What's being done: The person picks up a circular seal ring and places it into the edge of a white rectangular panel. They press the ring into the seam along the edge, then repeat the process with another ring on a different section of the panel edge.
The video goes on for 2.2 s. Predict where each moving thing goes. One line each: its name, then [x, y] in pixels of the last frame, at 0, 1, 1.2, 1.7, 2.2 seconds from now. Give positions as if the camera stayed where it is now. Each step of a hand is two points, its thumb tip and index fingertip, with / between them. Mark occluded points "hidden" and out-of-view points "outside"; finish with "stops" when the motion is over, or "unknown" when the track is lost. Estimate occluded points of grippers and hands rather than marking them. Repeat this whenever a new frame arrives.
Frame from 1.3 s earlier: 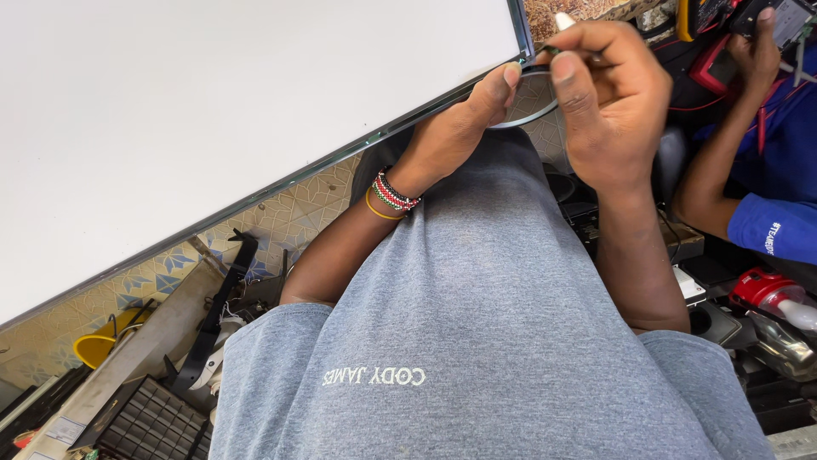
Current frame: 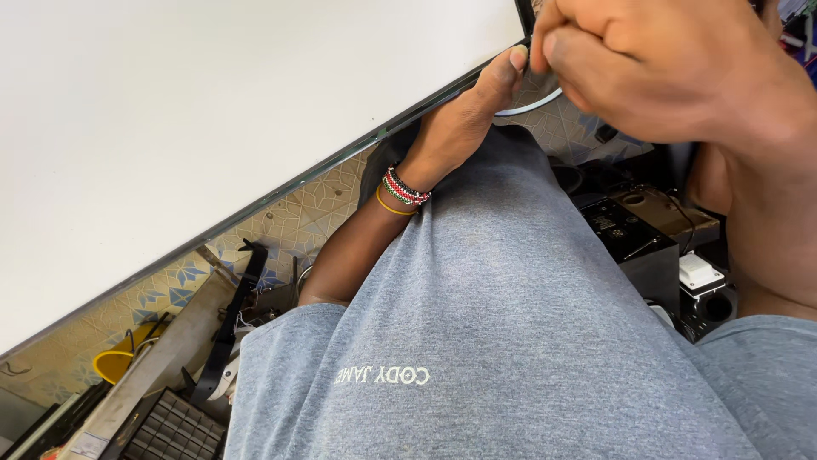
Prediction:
thin black ring (tape roll) with white core: [527, 89] [530, 84] [532, 111] [574, 166] [595, 154]
small pale blade tool: hidden [580, 9] [601, 30] [671, 55] [658, 105]
left hand: [519, 50]/[504, 95] [516, 48]/[497, 98] [530, 86]/[533, 87] [585, 132]/[575, 134] [629, 135]/[615, 126]
right hand: [569, 33]/[558, 62] [568, 53]/[569, 36] [595, 72]/[573, 58] [651, 93]/[630, 89] [624, 141]/[623, 121]

